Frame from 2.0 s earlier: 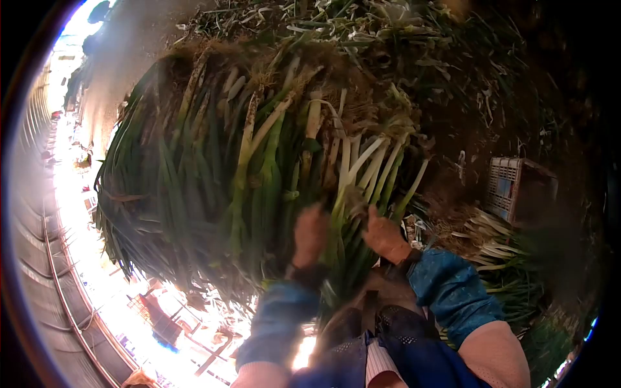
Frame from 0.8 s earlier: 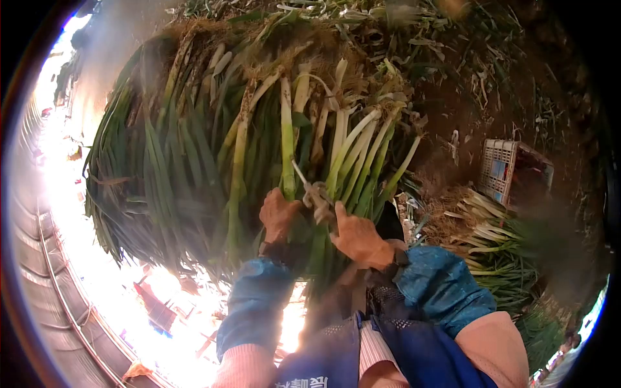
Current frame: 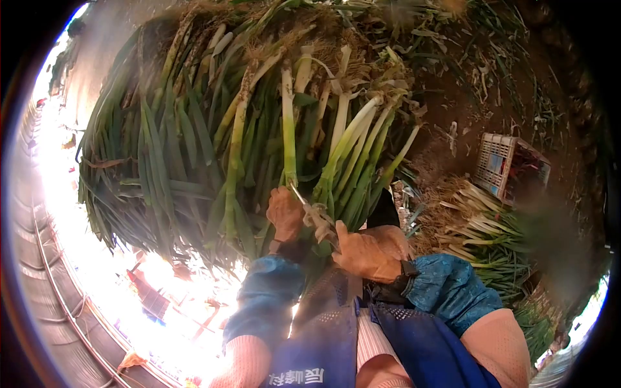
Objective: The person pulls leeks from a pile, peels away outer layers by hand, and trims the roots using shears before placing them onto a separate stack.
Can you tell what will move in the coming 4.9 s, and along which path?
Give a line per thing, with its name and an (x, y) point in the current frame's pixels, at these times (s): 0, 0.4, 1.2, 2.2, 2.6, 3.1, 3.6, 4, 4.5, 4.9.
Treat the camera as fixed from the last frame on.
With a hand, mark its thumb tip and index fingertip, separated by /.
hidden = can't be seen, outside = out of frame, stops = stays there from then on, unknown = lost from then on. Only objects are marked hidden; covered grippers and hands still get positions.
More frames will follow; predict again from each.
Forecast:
cloth-wrapped metal nozzle tool: (318, 218) (318, 215) (317, 199) (314, 149) (344, 146) (361, 118) (340, 156) (303, 216) (289, 176) (281, 165)
leek: (290, 170) (291, 172) (283, 174) (244, 128) (328, 162) (329, 173) (285, 177) stops
leek: (234, 167) (234, 167) (234, 167) (234, 167) (234, 167) (234, 167) (233, 167) (256, 167) (262, 194) (264, 205)
left hand: (299, 199)/(287, 195) (301, 200)/(289, 196) (297, 190)/(286, 178) (286, 187)/(266, 158) (322, 202)/(307, 183) (328, 219)/(314, 194) (240, 193)/(230, 186) (270, 192)/(258, 187) (283, 224)/(269, 218) (291, 235)/(277, 221)
right hand: (338, 252)/(344, 225) (335, 252)/(344, 224) (333, 232)/(344, 200) (326, 188)/(338, 165) (355, 182)/(366, 161) (365, 150)/(375, 132) (350, 196)/(361, 166) (325, 250)/(331, 217) (310, 210)/(317, 180) (301, 194)/(308, 162)

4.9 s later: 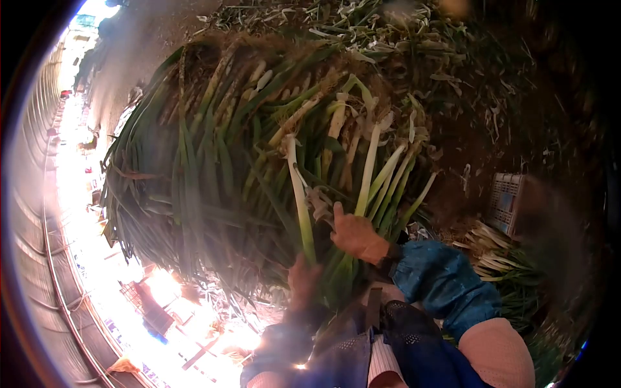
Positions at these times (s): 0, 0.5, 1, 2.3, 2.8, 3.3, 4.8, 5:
cloth-wrapped metal nozzle tool: (318, 204) (350, 208) (353, 209) (334, 243) (334, 233) (328, 216) (363, 198) (365, 195)
leek: (308, 238) (345, 221) (365, 209) stops
leek: (267, 150) (267, 150) (258, 164) (307, 204) (305, 226) (308, 243) (355, 185) (355, 185)
left hand: (321, 267)/(308, 254) (346, 255)/(338, 240) (258, 177)/(252, 170) (310, 217)/(300, 207) (311, 247)/(297, 227) (311, 265)/(306, 245) (323, 187)/(320, 174) (282, 118)/(280, 109)
right hand: (335, 231)/(342, 202) (363, 237)/(372, 212) (361, 245)/(370, 220) (350, 274)/(358, 245) (348, 262)/(356, 235) (342, 248)/(352, 220) (374, 226)/(383, 201) (369, 226)/(380, 204)

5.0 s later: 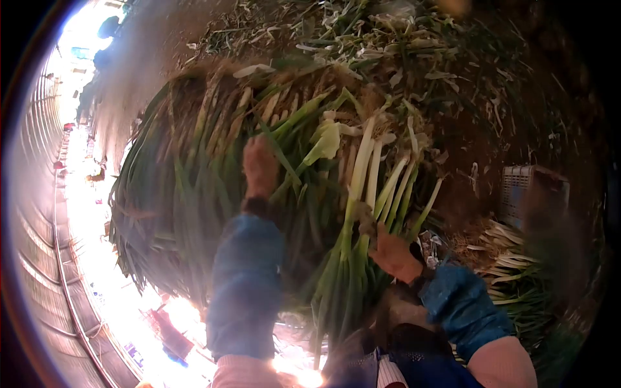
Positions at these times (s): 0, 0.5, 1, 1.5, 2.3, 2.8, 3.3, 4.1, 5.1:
cloth-wrapped metal nozzle tool: (365, 217) (359, 216) (318, 228) (333, 246) (355, 255) (346, 238) (339, 232) (334, 251) (350, 246)
leek: (276, 134) (274, 149) (291, 204) (303, 223) (316, 260) (318, 221) (314, 231) (313, 252) (336, 210)
left hand: (269, 149)/(265, 140) (268, 169)/(260, 162) (292, 230)/(282, 229) (305, 248)/(296, 245) (316, 290)/(304, 290) (323, 232)/(315, 233) (320, 242)/(312, 240) (323, 266)/(314, 262) (344, 231)/(339, 225)
right hand: (371, 249)/(382, 225) (367, 254)/(378, 225) (335, 266)/(344, 232) (349, 284)/(358, 252) (368, 287)/(379, 259) (356, 272)/(368, 244) (349, 264)/(360, 238) (348, 284)/(358, 255) (367, 284)/(378, 251)

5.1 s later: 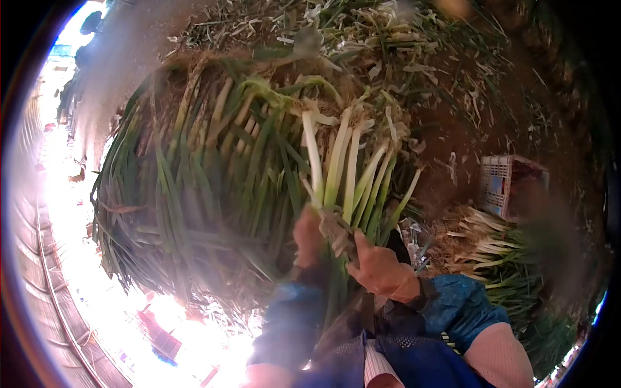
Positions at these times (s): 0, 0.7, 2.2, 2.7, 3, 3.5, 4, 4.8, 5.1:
cloth-wrapped metal nozzle tool: (333, 228) (310, 220) (308, 217) (303, 210) (351, 200) (351, 156) (343, 189) (295, 235) (303, 184)
leek: hidden (275, 189) (290, 206) (298, 219) (321, 180) (334, 183) (334, 206) (322, 213) (322, 213)
left hand: (325, 216)/(321, 210) (276, 200)/(270, 196) (293, 220)/(287, 220) (304, 234)/(299, 232) (319, 196)/(315, 191) (331, 203)/(324, 186) (334, 230)/(327, 215) (278, 239)/(266, 226) (250, 187)/(245, 182)
right hand: (351, 265)/(360, 232) (329, 255)/(335, 224) (331, 247)/(333, 224) (322, 237)/(326, 212) (360, 237)/(371, 212) (358, 183)/(368, 163) (355, 214)/(362, 198) (318, 262)/(320, 234) (318, 216)/(325, 190)

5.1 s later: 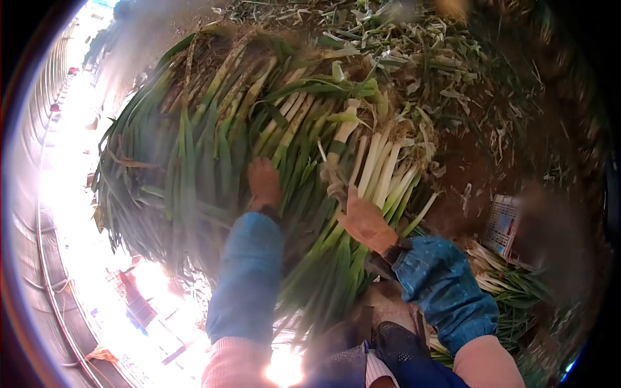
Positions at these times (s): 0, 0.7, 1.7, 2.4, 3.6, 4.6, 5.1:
cloth-wrapped metal nozzle tool: (334, 179) (319, 216) (315, 208) (312, 208) (320, 216) (371, 214) (313, 238)
leek: (274, 163) (290, 190) (296, 243) (298, 249) (295, 249) (350, 210) (350, 210)
left hand: (274, 171)/(270, 164) (289, 203)/(281, 199) (303, 273)/(290, 257) (310, 279)/(295, 271) (302, 276)/(292, 269) (288, 212)/(275, 200) (301, 259)/(294, 255)
right hand: (343, 216)/(355, 191) (332, 253)/(343, 226) (327, 237)/(335, 208) (324, 237)/(331, 209) (332, 247)/(342, 224) (374, 245)/(387, 221) (334, 274)/(342, 241)

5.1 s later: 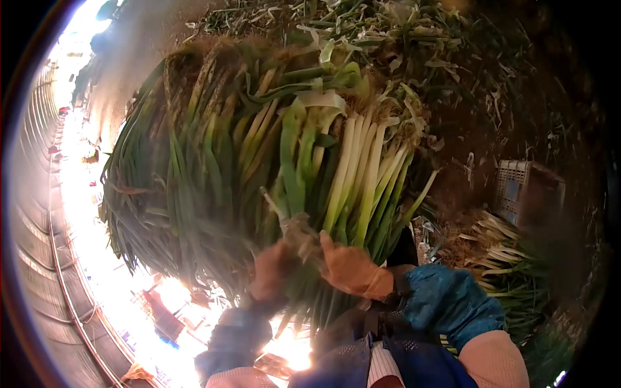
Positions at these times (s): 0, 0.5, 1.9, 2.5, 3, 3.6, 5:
cloth-wrapped metal nozzle tool: (299, 235) (325, 206) (319, 227) (306, 230) (321, 239) (343, 207) (344, 282)
leek: hidden (276, 192) (294, 236) (294, 249) (291, 198) (333, 200) (333, 200)
leek: hidden hidden hidden hidden hidden (282, 183) (306, 234)
left hand: (294, 255)/(287, 252) (278, 204)/(268, 202) (303, 255)/(292, 244) (303, 275)/(296, 268) (302, 221)/(291, 212) (308, 198)/(292, 189) (303, 255)/(310, 242)
right hand: (324, 267)/(328, 234) (342, 239)/(350, 209) (333, 261)/(343, 232) (323, 258)/(330, 226) (342, 273)/(351, 238) (357, 245)/(365, 218) (366, 311)/(373, 282)

